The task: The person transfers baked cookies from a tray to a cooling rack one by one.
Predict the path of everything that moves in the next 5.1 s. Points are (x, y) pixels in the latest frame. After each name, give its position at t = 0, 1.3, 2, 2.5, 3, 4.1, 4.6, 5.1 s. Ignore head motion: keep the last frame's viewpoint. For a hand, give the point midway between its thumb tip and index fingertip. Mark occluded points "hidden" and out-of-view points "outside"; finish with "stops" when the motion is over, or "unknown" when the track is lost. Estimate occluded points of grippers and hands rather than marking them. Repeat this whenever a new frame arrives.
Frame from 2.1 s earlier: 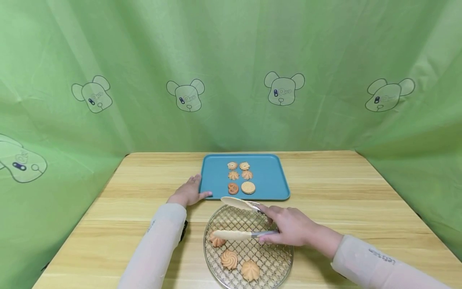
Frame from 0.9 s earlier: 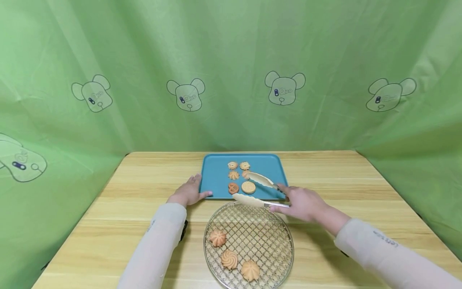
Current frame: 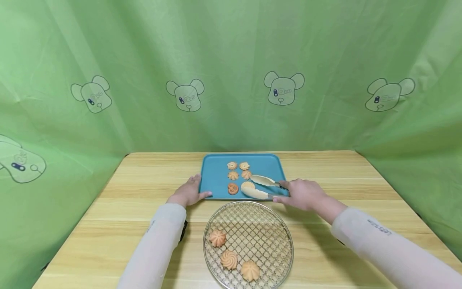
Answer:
metal tongs with cream tips: (268, 195) (270, 195) (280, 202) (288, 214) (294, 226) (301, 248) (303, 251) (304, 252)
round patterned sandwich cookie: (248, 186) (251, 184) (255, 190) (258, 205) (261, 219) (268, 249) (269, 255) (269, 258)
right hand: (286, 189) (290, 190) (299, 197) (306, 207) (310, 217) (316, 233) stops

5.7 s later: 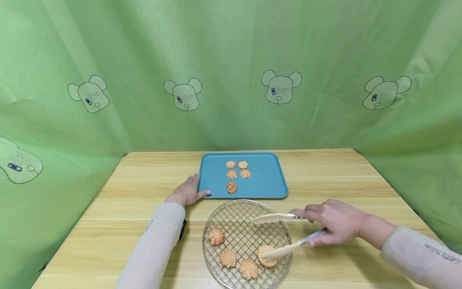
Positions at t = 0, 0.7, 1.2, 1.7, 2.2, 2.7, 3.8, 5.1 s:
metal tongs with cream tips: (298, 243) (285, 230) (274, 220) (264, 205) (257, 196) (252, 195) (250, 193) (258, 194)
right hand: (310, 225) (299, 212) (290, 204) (283, 193) (276, 188) (271, 186) (267, 187) (277, 187)

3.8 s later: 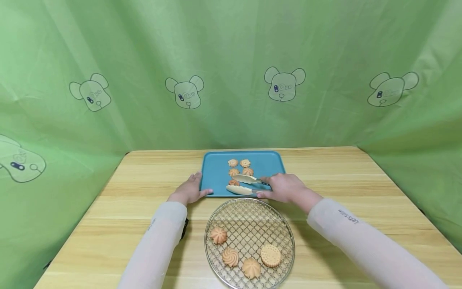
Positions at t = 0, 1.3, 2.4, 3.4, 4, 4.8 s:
metal tongs with cream tips: (252, 192) (261, 193) (255, 216) (255, 223) (254, 216) (253, 209)
brown pretzel-shaped cookie: (234, 184) (240, 181) (229, 209) (228, 216) stops
right hand: (270, 185) (279, 186) (274, 208) (272, 213) (273, 206) (274, 195)

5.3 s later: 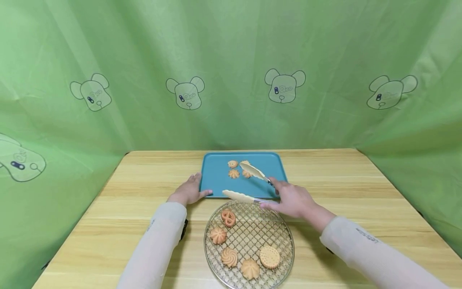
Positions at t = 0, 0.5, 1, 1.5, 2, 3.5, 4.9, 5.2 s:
metal tongs with cream tips: (253, 200) (257, 190) (261, 186) (263, 186) (262, 184) (271, 188) (274, 223) (274, 229)
golden star-shaped cookie: (247, 174) (247, 174) (247, 174) (247, 174) (248, 172) (249, 175) (240, 219) (240, 228)
right hand: (276, 189) (280, 181) (283, 179) (283, 179) (281, 179) (291, 185) (291, 213) (289, 218)

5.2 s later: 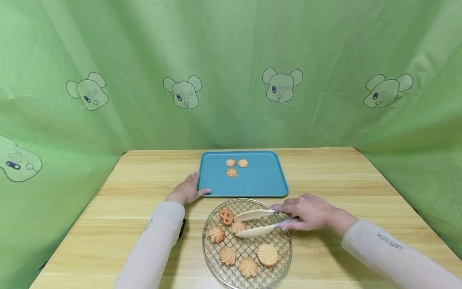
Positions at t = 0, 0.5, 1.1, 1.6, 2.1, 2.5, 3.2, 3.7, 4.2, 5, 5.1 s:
metal tongs with cream tips: (272, 227) (273, 232) (273, 232) (271, 232) (265, 228) (259, 219) (250, 198) (246, 190) (245, 186) stops
right hand: (287, 216) (287, 220) (286, 219) (283, 216) (280, 210) (275, 202) (272, 187) (269, 181) (266, 179) stops

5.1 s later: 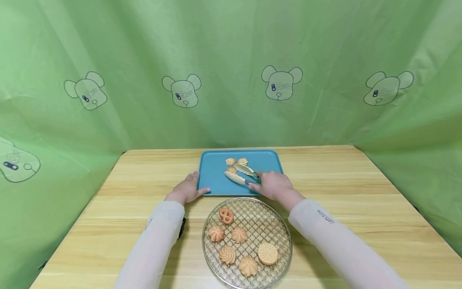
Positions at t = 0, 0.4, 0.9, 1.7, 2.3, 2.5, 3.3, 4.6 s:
metal tongs with cream tips: (245, 181) (246, 181) (248, 181) (259, 187) (272, 199) (276, 203) (288, 220) (291, 229)
golden star-shaped cookie: (232, 170) (232, 169) (233, 169) (235, 174) (242, 190) (245, 195) (254, 215) (257, 229)
right hand: (265, 178) (265, 178) (267, 177) (278, 183) (291, 192) (294, 196) (304, 211) (307, 217)

